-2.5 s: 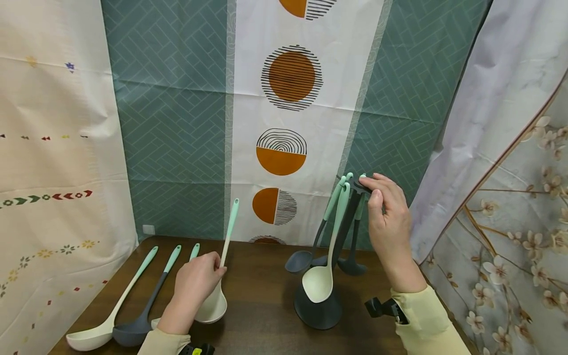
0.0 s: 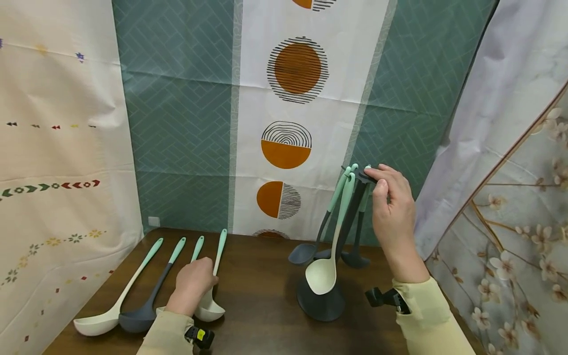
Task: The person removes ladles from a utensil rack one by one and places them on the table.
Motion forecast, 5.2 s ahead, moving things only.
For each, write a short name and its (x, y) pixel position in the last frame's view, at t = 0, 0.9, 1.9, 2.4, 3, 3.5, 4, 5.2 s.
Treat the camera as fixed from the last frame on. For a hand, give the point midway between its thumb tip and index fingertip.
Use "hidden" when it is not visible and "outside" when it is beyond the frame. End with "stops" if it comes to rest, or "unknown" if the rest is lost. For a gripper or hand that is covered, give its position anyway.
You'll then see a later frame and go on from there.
left hand: (211, 281) (208, 282) (219, 261) (249, 249) (292, 244) (313, 245) (324, 240) (336, 251)

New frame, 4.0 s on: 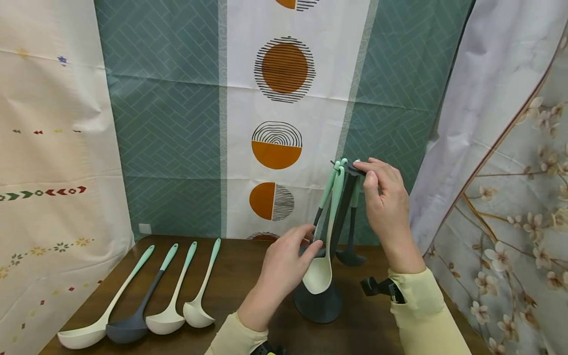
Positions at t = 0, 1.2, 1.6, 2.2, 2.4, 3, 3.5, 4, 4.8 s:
white ladle with mint handle: (328, 239) (328, 239) (328, 239) (326, 240) (326, 239) (324, 239) (323, 237) (319, 237) (316, 238)
left hand: (316, 238) (329, 249) (328, 252) (327, 252) (327, 253) (325, 252) (324, 250) (321, 249) (318, 250)

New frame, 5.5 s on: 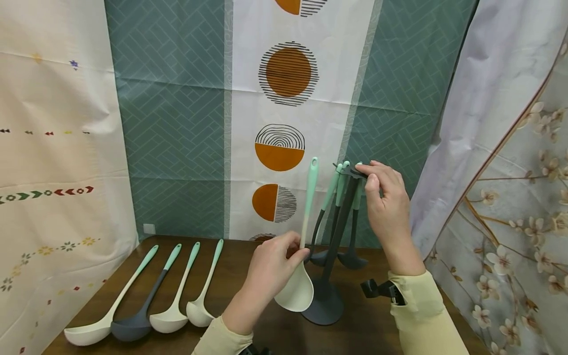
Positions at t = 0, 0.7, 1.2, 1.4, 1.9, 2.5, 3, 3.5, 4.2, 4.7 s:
white ladle with mint handle: (303, 242) (292, 243) (276, 247) (266, 252) (247, 260) (238, 263) (236, 265) (233, 267) (229, 272) (225, 276)
left hand: (304, 253) (285, 256) (271, 260) (265, 261) (249, 263) (237, 267) (233, 273) (230, 276) (226, 282) (225, 285)

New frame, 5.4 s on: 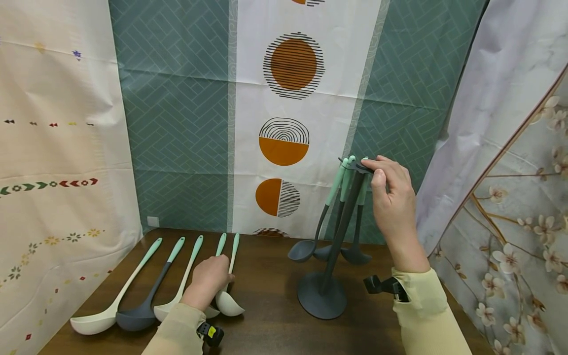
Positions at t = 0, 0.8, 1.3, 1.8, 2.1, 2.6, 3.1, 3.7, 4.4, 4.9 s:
gray ladle with mint handle: (322, 217) (322, 217) (322, 217) (322, 217) (322, 217) (322, 217) (322, 217) (322, 217) (313, 223) (311, 225)
left hand: (227, 281) (226, 277) (241, 264) (280, 249) (296, 244) (305, 236) (310, 232) (310, 233) (311, 235) (310, 241)

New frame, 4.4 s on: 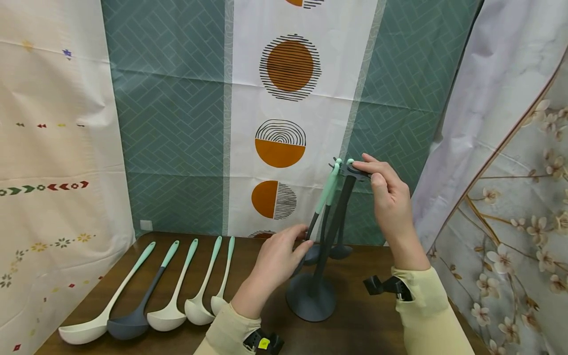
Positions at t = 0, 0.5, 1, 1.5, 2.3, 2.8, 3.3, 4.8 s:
gray ladle with mint handle: (311, 226) (310, 228) (310, 226) (309, 227) (307, 227) (307, 227) (305, 226) (295, 225)
left hand: (308, 238) (308, 244) (306, 244) (305, 244) (305, 244) (305, 243) (304, 242) (295, 239)
right hand: (363, 166) (357, 163) (344, 165) (349, 164) (354, 162) stops

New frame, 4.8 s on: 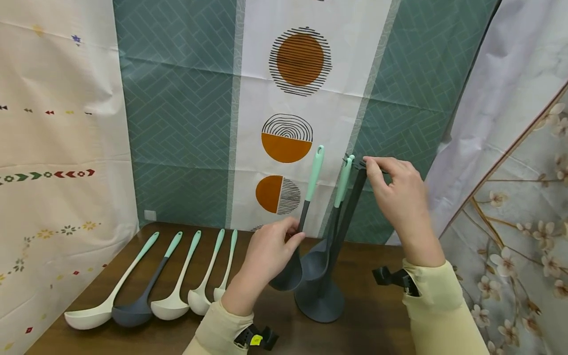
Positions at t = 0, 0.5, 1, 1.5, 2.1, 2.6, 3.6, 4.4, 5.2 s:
gray ladle with mint handle: (302, 222) (285, 229) (276, 235) (272, 240) (266, 247) (261, 253) (257, 264) (251, 270) (250, 273)
left hand: (300, 235) (284, 241) (275, 245) (269, 249) (262, 255) (257, 260) (253, 270) (247, 276) (246, 277)

